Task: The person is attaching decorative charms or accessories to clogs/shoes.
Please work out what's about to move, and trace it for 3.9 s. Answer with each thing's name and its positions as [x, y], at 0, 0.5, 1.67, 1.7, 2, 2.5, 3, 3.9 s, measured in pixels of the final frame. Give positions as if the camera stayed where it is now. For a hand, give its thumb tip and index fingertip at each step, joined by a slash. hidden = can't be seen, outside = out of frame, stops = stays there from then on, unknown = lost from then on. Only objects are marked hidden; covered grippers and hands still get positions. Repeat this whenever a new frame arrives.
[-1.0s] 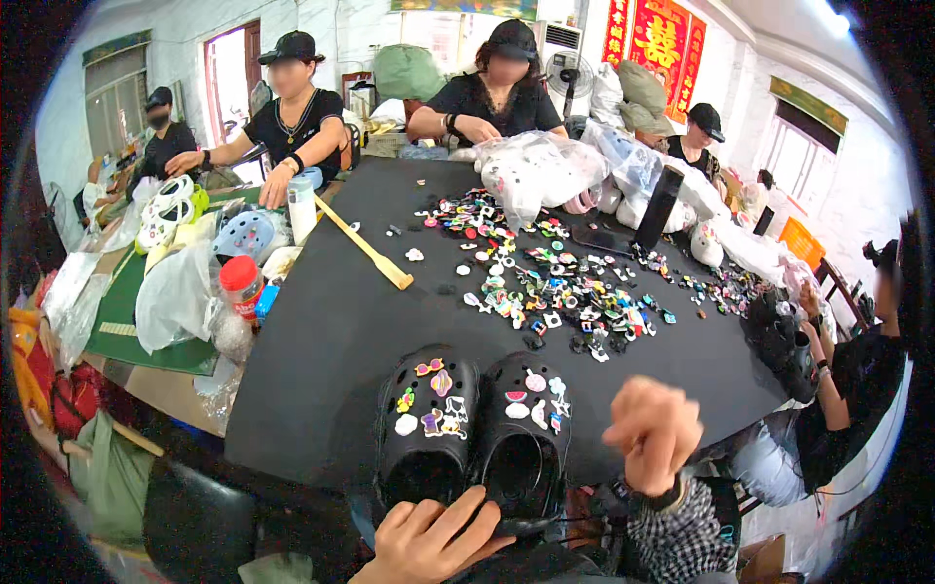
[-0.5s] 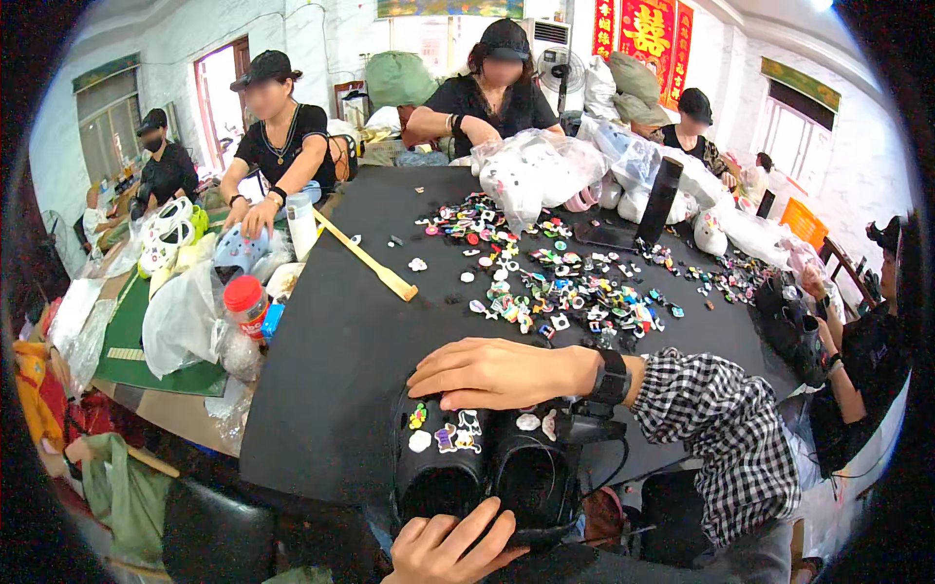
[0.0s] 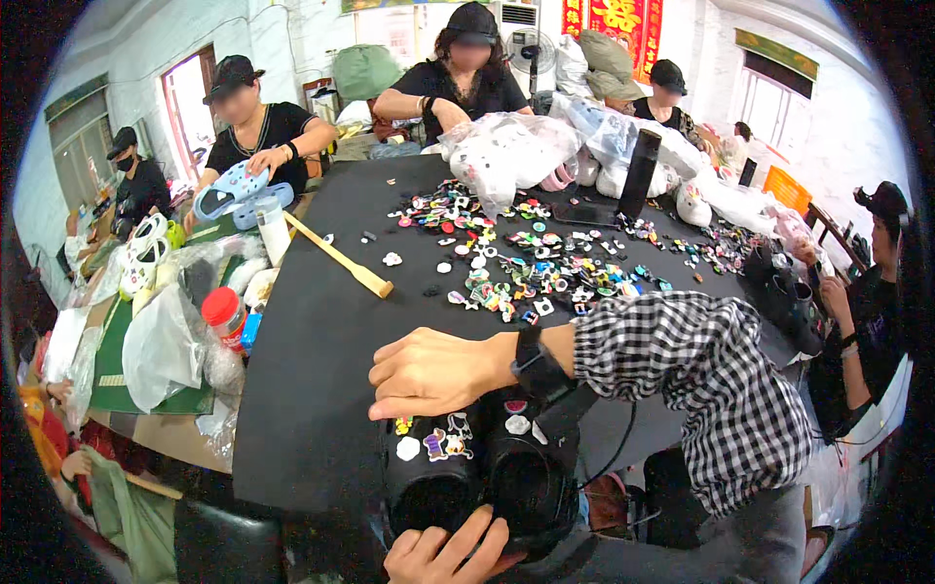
black clog with purple and yellow charms: [434, 456] [430, 452] [436, 449] [436, 448] [434, 445] [436, 445] [429, 442] [396, 451]
black clog with pink and white charms: [529, 467] [529, 467] [529, 467] [529, 467] [529, 467] [529, 467] [529, 467] [528, 430]
left hand: [516, 549]/[499, 522] [513, 549]/[497, 522] [512, 549]/[490, 517] [512, 548]/[490, 517] [513, 550]/[494, 520] [512, 553]/[496, 526] [507, 551]/[487, 525] [505, 564]/[492, 529]
right hand: [378, 419]/[412, 394] [379, 405]/[408, 391] [412, 395]/[444, 383] [414, 393]/[446, 382] [427, 384]/[452, 373] [434, 373]/[459, 369] [436, 365]/[461, 376] [505, 525]/[461, 493]

